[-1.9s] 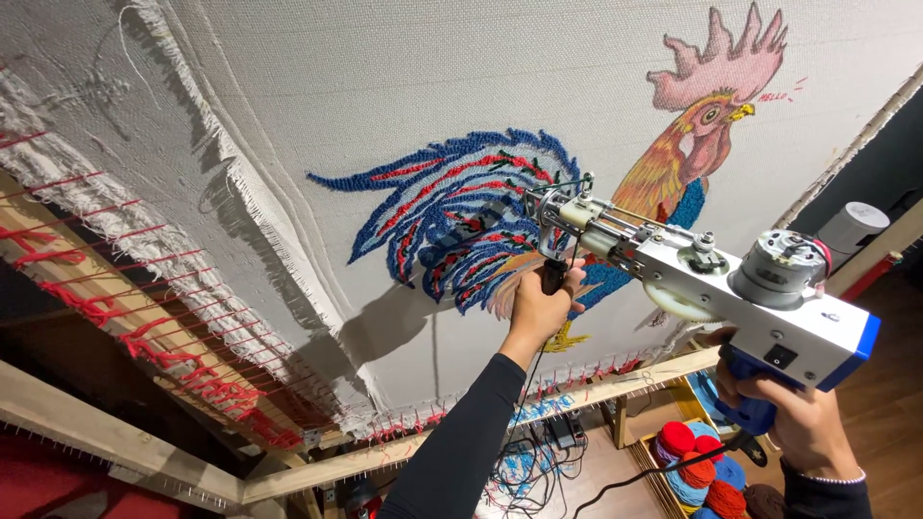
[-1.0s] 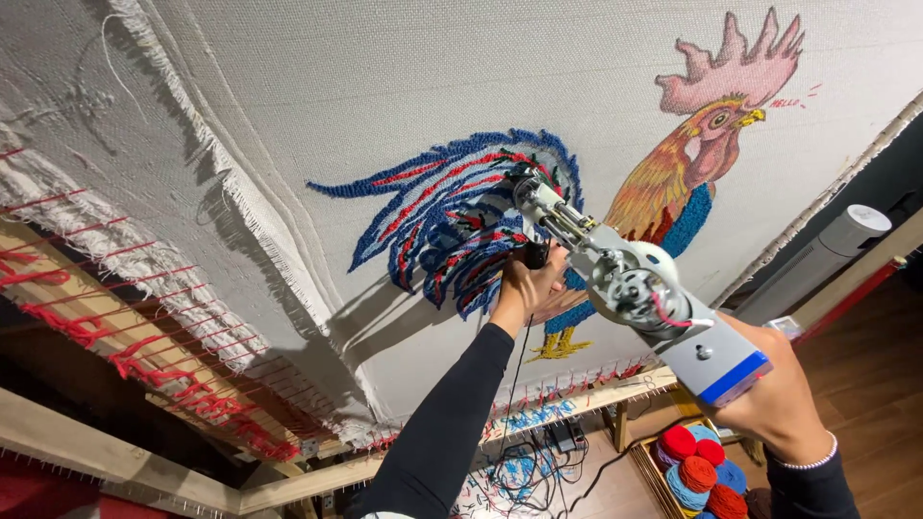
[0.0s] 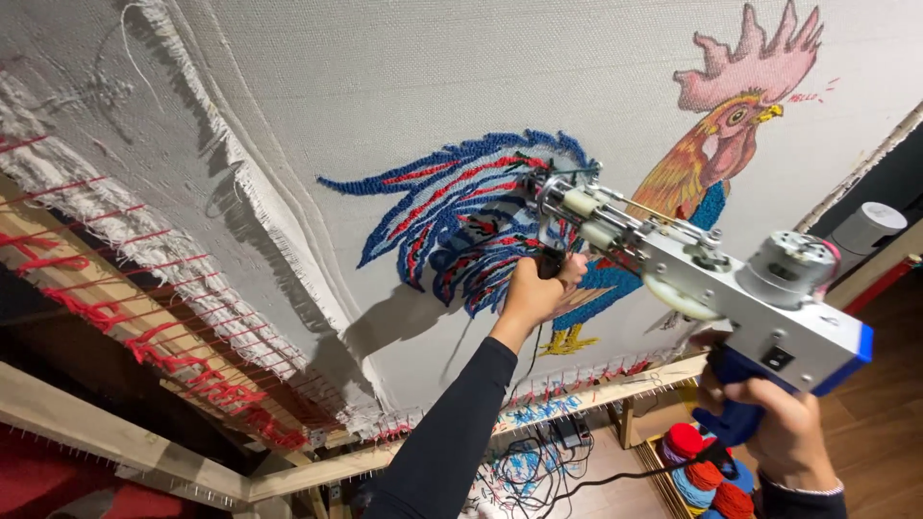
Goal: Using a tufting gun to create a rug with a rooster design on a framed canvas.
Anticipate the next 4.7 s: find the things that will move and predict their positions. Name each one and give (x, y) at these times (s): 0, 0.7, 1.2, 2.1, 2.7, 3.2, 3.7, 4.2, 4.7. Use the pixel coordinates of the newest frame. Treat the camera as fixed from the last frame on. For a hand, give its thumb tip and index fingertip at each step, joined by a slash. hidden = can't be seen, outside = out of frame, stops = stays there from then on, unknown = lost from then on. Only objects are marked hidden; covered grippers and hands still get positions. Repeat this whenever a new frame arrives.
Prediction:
white and blue tufting gun: (702, 283) (754, 318) (719, 309) (709, 306) (629, 298) (632, 306) (628, 307) (649, 306) (735, 332)
left hand: (582, 261)/(581, 264) (527, 196)/(544, 199) (573, 289)/(574, 277) (601, 301)/(585, 304) (570, 259)/(559, 268) (570, 258)/(562, 260) (550, 264)/(551, 259) (571, 275)/(559, 286) (608, 296)/(604, 295)
right hand: (739, 391)/(720, 352) (792, 433)/(751, 375) (764, 423)/(741, 368) (757, 408)/(741, 399) (676, 397)/(681, 343) (689, 401)/(693, 343) (702, 402)/(702, 328) (719, 417)/(727, 341) (771, 421)/(771, 404)

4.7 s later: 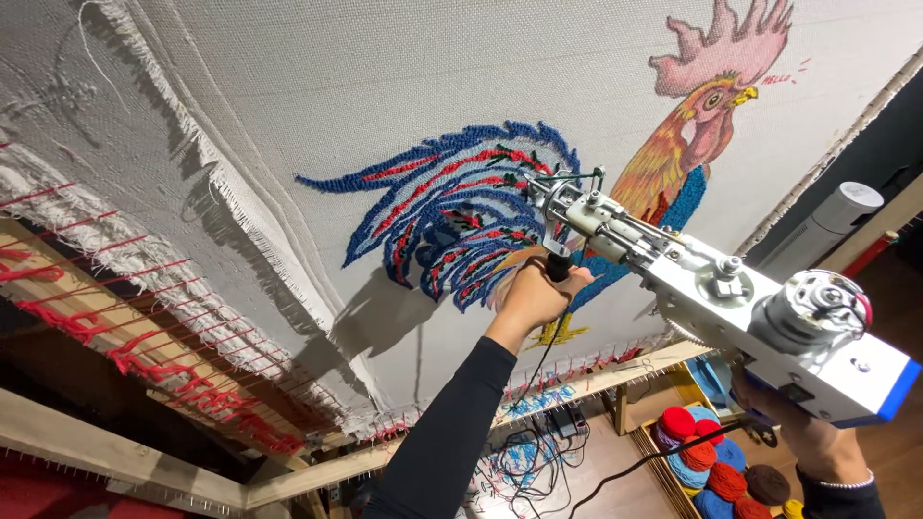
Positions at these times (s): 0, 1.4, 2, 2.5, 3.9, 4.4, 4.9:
white and blue tufting gun: (710, 300) (681, 287) (670, 283) (677, 285) (646, 285) (605, 268) (606, 281)
left hand: (587, 273)/(584, 273) (568, 263)/(555, 251) (560, 259)/(550, 251) (560, 259)/(550, 251) (542, 248)/(534, 248) (527, 234)/(525, 234) (531, 229)/(533, 243)
right hand: (747, 384)/(746, 368) (711, 377)/(713, 336) (711, 378)/(713, 342) (709, 379)/(710, 337) (685, 383)/(692, 347) (646, 371)/(651, 340) (691, 333)/(673, 284)

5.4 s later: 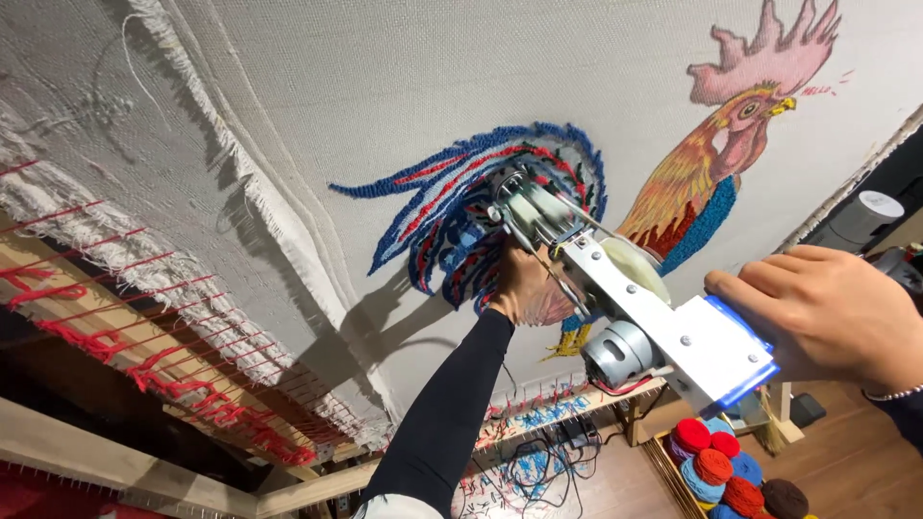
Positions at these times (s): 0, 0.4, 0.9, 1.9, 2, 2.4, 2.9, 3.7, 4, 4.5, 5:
white and blue tufting gun: (623, 291) (627, 286) (724, 288) (725, 290) (721, 290) (718, 285) (714, 278) (711, 272) (699, 263) (641, 265) (645, 260)
left hand: (551, 243)/(546, 238) (540, 240)/(532, 238) (596, 262)/(591, 260) (535, 244)/(540, 240) (545, 266)/(550, 252) (585, 276)/(586, 271) (589, 274)/(581, 276) (593, 267)/(587, 276) (593, 258)/(591, 263) (567, 236)/(559, 245) (556, 231)/(558, 231)
right hand: (749, 329)/(713, 281) (750, 346)/(698, 260) (761, 364)/(760, 344) (771, 383)/(747, 341) (768, 383)/(745, 341) (763, 378)/(732, 339) (760, 372)/(733, 323) (755, 368)/(730, 321) (745, 362)/(727, 313) (724, 359)/(720, 282) (721, 348)/(713, 282)

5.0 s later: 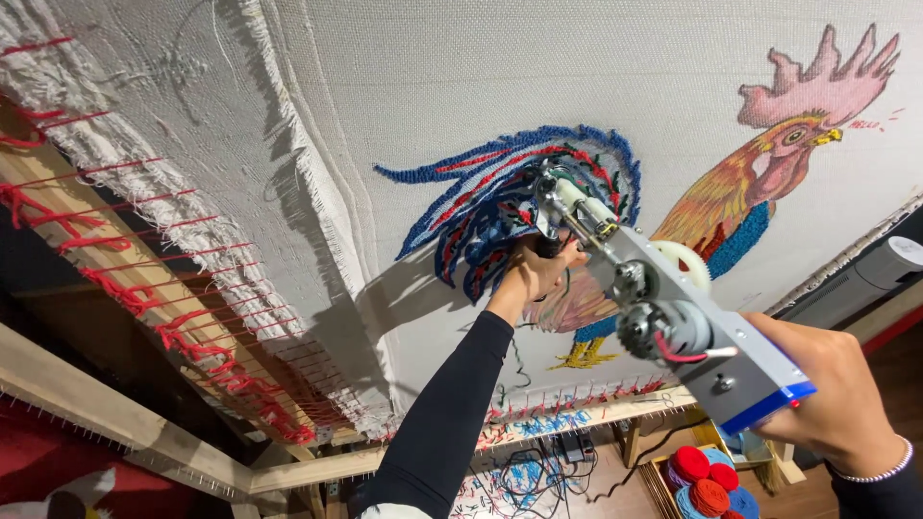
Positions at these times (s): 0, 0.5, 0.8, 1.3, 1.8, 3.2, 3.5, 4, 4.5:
white and blue tufting gun: (660, 291) (668, 281) (680, 283) (772, 314) (772, 319) (543, 320) (502, 339) (502, 347) (506, 359)
left hand: (572, 250)/(573, 249) (580, 242)/(575, 252) (584, 250)/(581, 247) (613, 291)/(628, 274) (543, 196)/(560, 199) (464, 326)/(463, 338) (431, 346)/(429, 361) (428, 344)/(428, 361) (429, 351)/(426, 378)
right hand: (731, 393)/(731, 324) (711, 390)/(715, 354) (713, 389)/(721, 353) (822, 439)/(795, 369) (816, 443)/(779, 383) (649, 251)/(615, 233) (546, 220)/(549, 191) (536, 225)/(542, 196) (526, 228)/(537, 193)

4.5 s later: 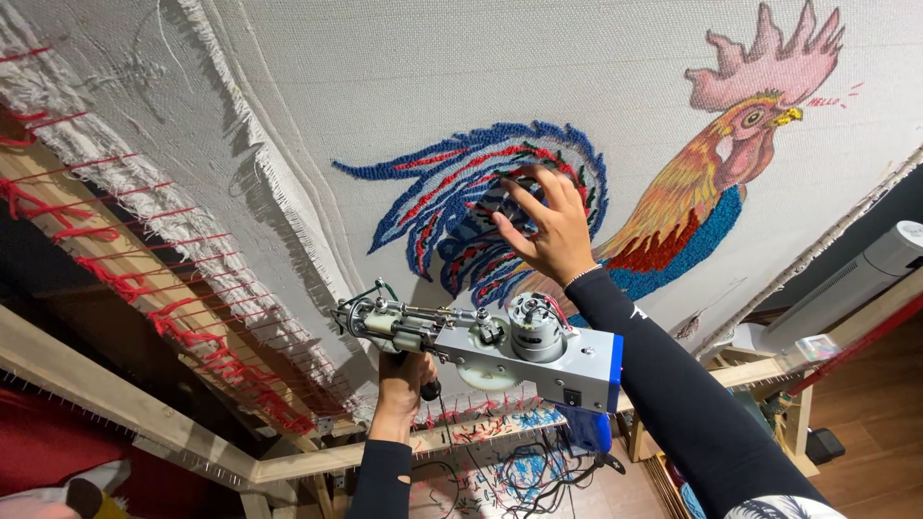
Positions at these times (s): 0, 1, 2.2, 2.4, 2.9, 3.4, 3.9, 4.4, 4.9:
white and blue tufting gun: (493, 347) (582, 320) (743, 371) (734, 371) (727, 388) (742, 389) (745, 387) (751, 383) (758, 326)
left hand: (418, 341)/(416, 367) (490, 313)/(483, 324) (619, 323)/(615, 326) (619, 326)/(611, 330) (610, 335)/(612, 341) (616, 343)/(618, 346) (605, 345)/(619, 346) (627, 336)/(622, 332) (632, 289)/(631, 288)
right hand: (497, 216)/(505, 182) (675, 381)/(626, 375) (760, 449)/(736, 424) (754, 450)/(732, 426) (755, 464)/(734, 426) (759, 469)/(728, 444) (764, 470)/(732, 446) (774, 463)/(736, 439) (784, 407)/(762, 394)

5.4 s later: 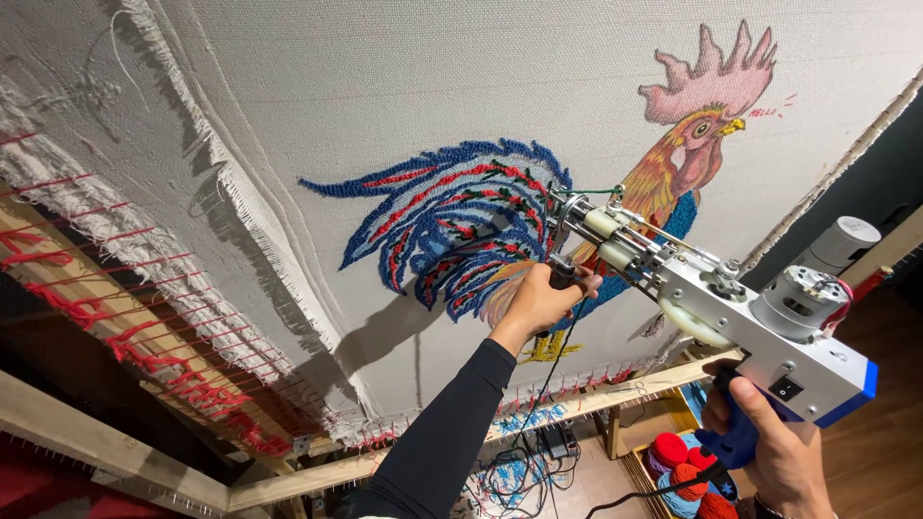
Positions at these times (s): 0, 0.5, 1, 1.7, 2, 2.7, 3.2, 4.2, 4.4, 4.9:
white and blue tufting gun: (712, 306) (706, 303) (704, 302) (697, 300) (693, 305) (708, 314) (704, 312) (697, 305) (682, 296) (643, 290)
left hand: (597, 278)/(595, 288) (599, 284)/(593, 292) (598, 284)/(592, 294) (595, 280)/(588, 286) (590, 283)/(582, 286) (597, 290)/(585, 297) (593, 286)/(582, 297) (588, 286)/(578, 296) (584, 274)/(572, 283) (573, 254)/(568, 261)
right hand: (739, 384)/(714, 374) (730, 381)/(711, 374) (730, 378)/(710, 373) (716, 374)/(706, 369) (713, 378)/(711, 374) (732, 387)/(713, 380) (727, 384)/(715, 373) (714, 379)/(712, 373) (689, 372)/(693, 371) (635, 372)/(652, 349)

